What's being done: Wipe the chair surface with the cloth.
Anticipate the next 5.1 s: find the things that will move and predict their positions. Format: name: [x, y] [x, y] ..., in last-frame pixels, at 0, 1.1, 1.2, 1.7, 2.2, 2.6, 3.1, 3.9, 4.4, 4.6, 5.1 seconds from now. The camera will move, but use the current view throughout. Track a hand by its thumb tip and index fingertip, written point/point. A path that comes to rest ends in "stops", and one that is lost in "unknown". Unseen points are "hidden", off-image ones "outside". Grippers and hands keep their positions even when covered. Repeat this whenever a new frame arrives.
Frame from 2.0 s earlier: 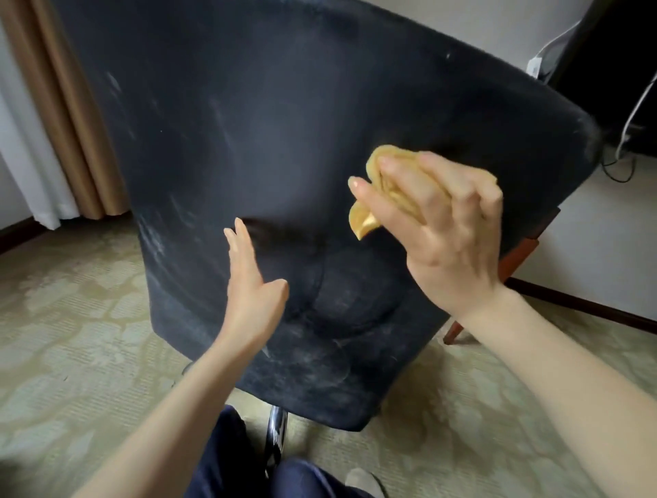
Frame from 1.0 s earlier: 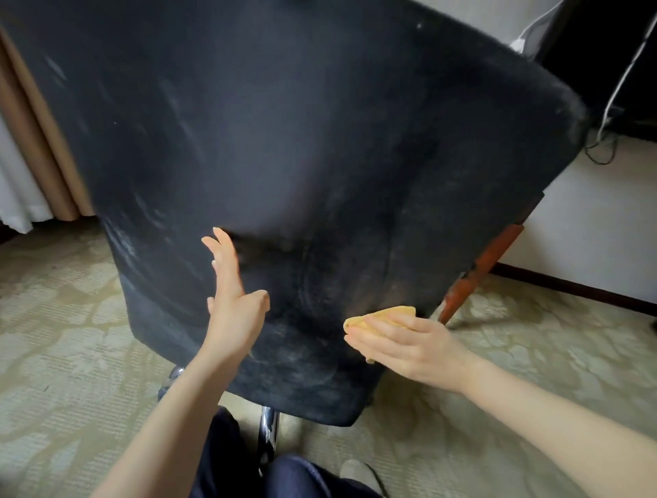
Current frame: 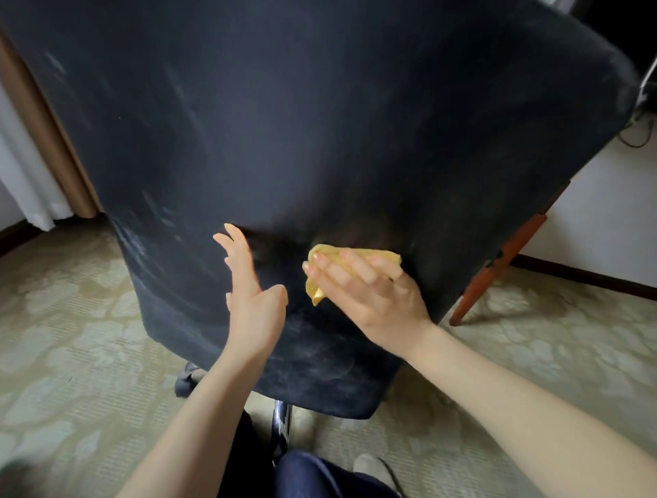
yellow cloth: [344, 267] [342, 216] [331, 244] [387, 318] [381, 186] [286, 276] [394, 319] [265, 224] [366, 318] [389, 237] [326, 273]
left hand: [274, 295]/[228, 212] [267, 309]/[237, 219] [272, 306]/[240, 217] [269, 309]/[234, 220] [260, 306]/[231, 219] [244, 296]/[213, 214] [238, 296]/[210, 214] [228, 300]/[203, 215] [243, 287]/[205, 213] [251, 284]/[208, 213] [272, 279]/[230, 198]
right hand: [338, 278]/[309, 259] [342, 226]/[302, 205] [330, 262]/[291, 237] [393, 329]/[366, 323] [367, 191]/[332, 183] [287, 294]/[274, 288] [395, 332]/[375, 331] [257, 244]/[246, 236] [362, 331]/[357, 330] [388, 245]/[356, 240] [313, 278]/[305, 271]

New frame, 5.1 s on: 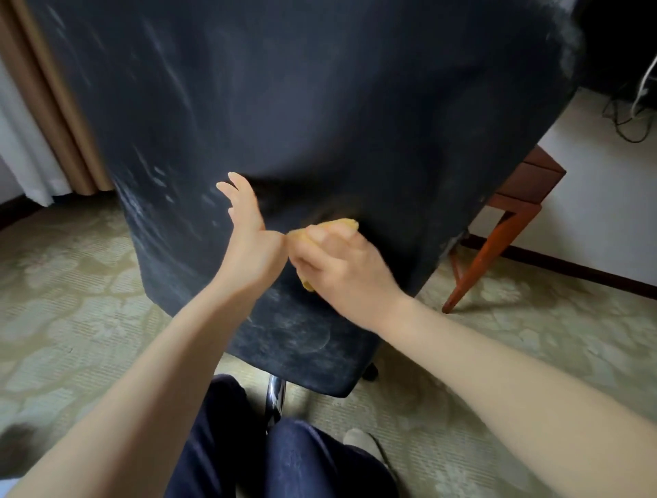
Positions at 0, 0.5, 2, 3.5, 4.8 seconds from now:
yellow cloth: [321, 241] [393, 300] [130, 234] [115, 205] [196, 197]
left hand: [270, 246]/[231, 166] [269, 248]/[230, 170] [112, 295]/[83, 251] [182, 302]/[179, 244] [171, 290]/[159, 235]
right hand: [309, 245]/[301, 239] [387, 315]/[379, 317] [120, 249]/[124, 246] [95, 202]/[98, 197] [187, 202]/[181, 203]

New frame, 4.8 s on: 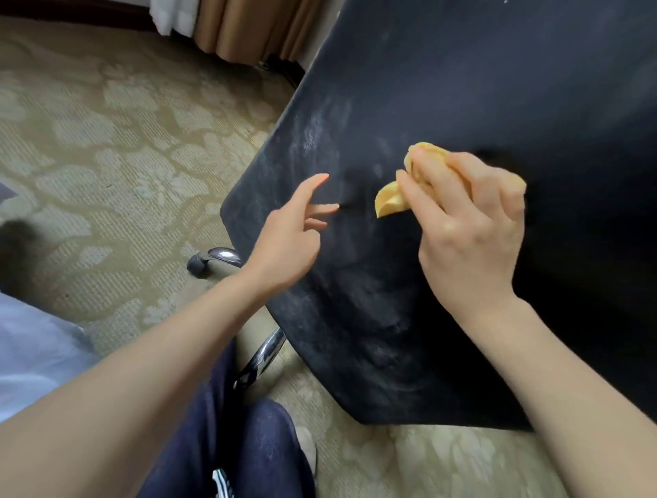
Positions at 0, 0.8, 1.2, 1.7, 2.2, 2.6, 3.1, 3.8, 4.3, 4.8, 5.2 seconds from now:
yellow cloth: [436, 180] [382, 337] [549, 299] [415, 279] [390, 371] [481, 357] [398, 292] [436, 441] [479, 450] [442, 422] [431, 426]
left hand: [299, 237]/[325, 173] [319, 251]/[338, 179] [343, 273]/[360, 200] [348, 282]/[360, 204] [345, 287]/[359, 206] [338, 286]/[358, 206] [342, 325]/[349, 247] [363, 341]/[352, 265] [462, 437]/[465, 430] [411, 358]/[425, 365] [473, 357]/[492, 367]
right hand: [426, 180]/[406, 171] [377, 349]/[370, 350] [536, 299]/[507, 280] [403, 285]/[389, 260] [386, 397]/[374, 387] [481, 375]/[453, 354] [418, 297]/[397, 283] [450, 469]/[437, 441] [470, 453]/[503, 442] [506, 438]/[488, 424] [435, 438]/[461, 419]

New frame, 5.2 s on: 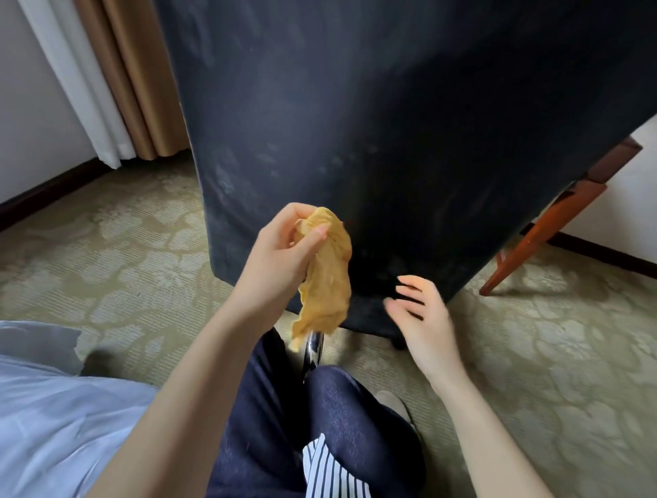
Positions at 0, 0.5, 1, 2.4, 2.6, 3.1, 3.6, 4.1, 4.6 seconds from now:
yellow cloth: [323, 275] [341, 277] [376, 288] [376, 274] [390, 262] [321, 132] [221, 191] [300, 257] [245, 156]
left hand: [326, 224]/[334, 222] [304, 236]/[309, 235] [378, 304]/[380, 252] [297, 243]/[258, 189] [300, 243]/[257, 193] [262, 245]/[243, 205] [204, 249]/[182, 207] [231, 247]/[210, 206] [235, 254]/[219, 213]
right hand: [385, 299]/[396, 278] [373, 282]/[358, 279] [385, 278]/[369, 273] [353, 286]/[347, 290] [380, 266]/[373, 279] [286, 147]/[268, 152] [213, 211]/[209, 215] [305, 278]/[296, 281] [233, 162]/[223, 173]

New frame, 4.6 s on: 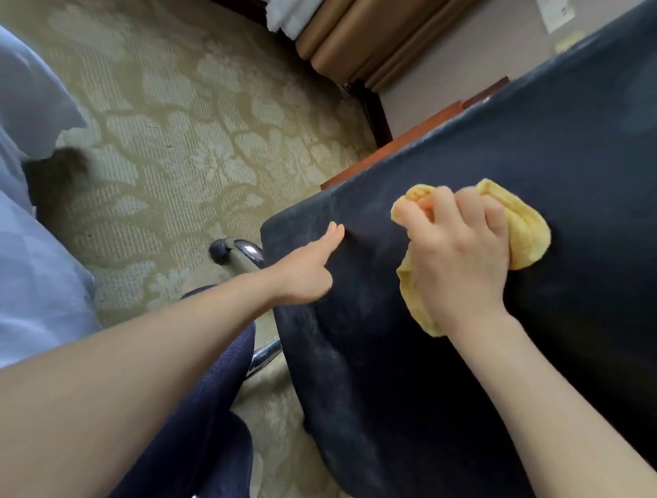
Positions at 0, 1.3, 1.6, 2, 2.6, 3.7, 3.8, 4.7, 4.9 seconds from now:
yellow cloth: [467, 234] [425, 348] [444, 247] [346, 185] [310, 315] [383, 249] [365, 271] [401, 162] [331, 183]
left hand: [314, 273]/[342, 216] [329, 283]/[338, 220] [326, 283]/[336, 218] [269, 267]/[280, 217] [299, 256]/[326, 203] [309, 266]/[331, 210] [308, 261]/[330, 206] [256, 254]/[275, 212] [237, 232]/[251, 191]
right hand: [448, 224]/[417, 214] [393, 359]/[373, 347] [428, 232]/[395, 225] [315, 183]/[312, 176] [283, 352]/[282, 348] [355, 261]/[346, 243] [339, 283]/[330, 271] [364, 158]/[360, 146] [301, 189]/[298, 181]

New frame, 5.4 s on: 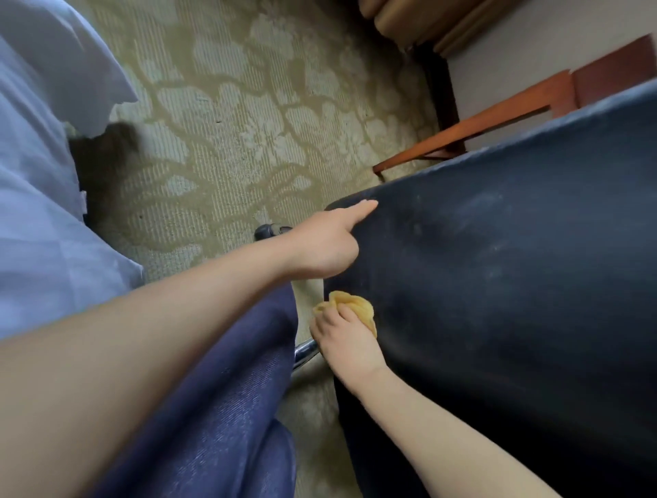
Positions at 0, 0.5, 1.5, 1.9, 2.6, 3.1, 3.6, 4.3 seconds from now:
yellow cloth: [349, 310] [489, 466] [381, 358] outside [451, 328] outside outside outside
left hand: [335, 240]/[372, 193] [369, 296]/[412, 240] [376, 325]/[396, 270] [397, 361]/[406, 282] [406, 331]/[445, 277] [404, 373]/[433, 311] [413, 406]/[449, 323] [436, 407]/[445, 338]
right hand: [323, 338]/[314, 319] outside/[424, 470] [347, 380]/[337, 340] outside [408, 343]/[406, 305] outside outside outside

